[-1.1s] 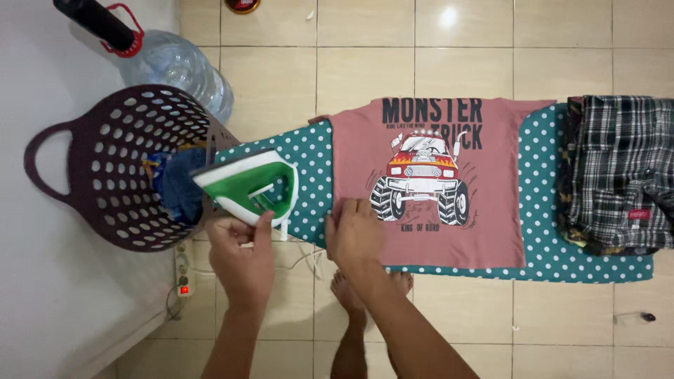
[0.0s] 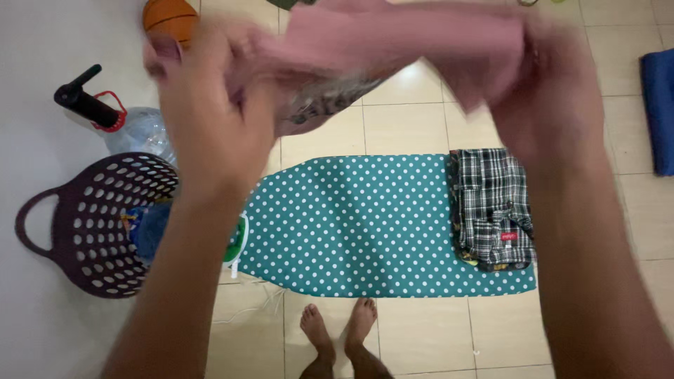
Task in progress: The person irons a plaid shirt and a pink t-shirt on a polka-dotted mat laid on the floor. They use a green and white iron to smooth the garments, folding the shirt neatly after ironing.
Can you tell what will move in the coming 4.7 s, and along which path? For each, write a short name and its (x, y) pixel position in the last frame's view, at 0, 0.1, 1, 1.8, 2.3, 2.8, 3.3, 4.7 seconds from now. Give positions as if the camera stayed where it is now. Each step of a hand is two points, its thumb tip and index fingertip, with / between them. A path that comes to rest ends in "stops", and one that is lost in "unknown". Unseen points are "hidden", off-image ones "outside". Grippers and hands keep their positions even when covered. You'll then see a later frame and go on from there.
pink t-shirt: (369, 53) (369, 117) (343, 221) (322, 208) (335, 209) stops
green and white iron: (236, 240) (236, 240) (236, 240) (236, 240) (236, 240) (236, 240) (211, 197) (421, 162)
left hand: (256, 87)/(250, 61) (295, 185)/(287, 176) (286, 189)/(278, 177) (386, 184)/(376, 154) (336, 211)/(320, 180) (284, 324)/(270, 300) (232, 275)/(226, 261) (397, 213)/(389, 175)
right hand: (543, 32)/(493, 28) (515, 133)/(503, 137) (403, 185)/(409, 183) (395, 194)/(398, 169) (387, 208)/(401, 174) (251, 279)/(258, 251) (281, 223)/(284, 221) (423, 178)/(434, 180)

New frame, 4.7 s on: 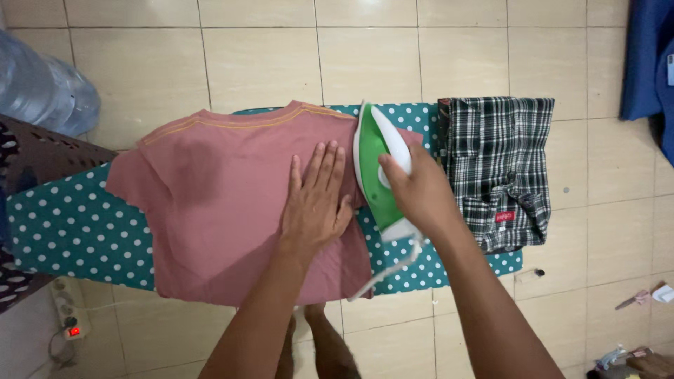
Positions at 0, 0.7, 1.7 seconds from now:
green and white iron: (381, 171) (381, 199) (405, 166)
right hand: (383, 160)/(398, 158) (380, 195)/(396, 193) (407, 148)/(427, 153)

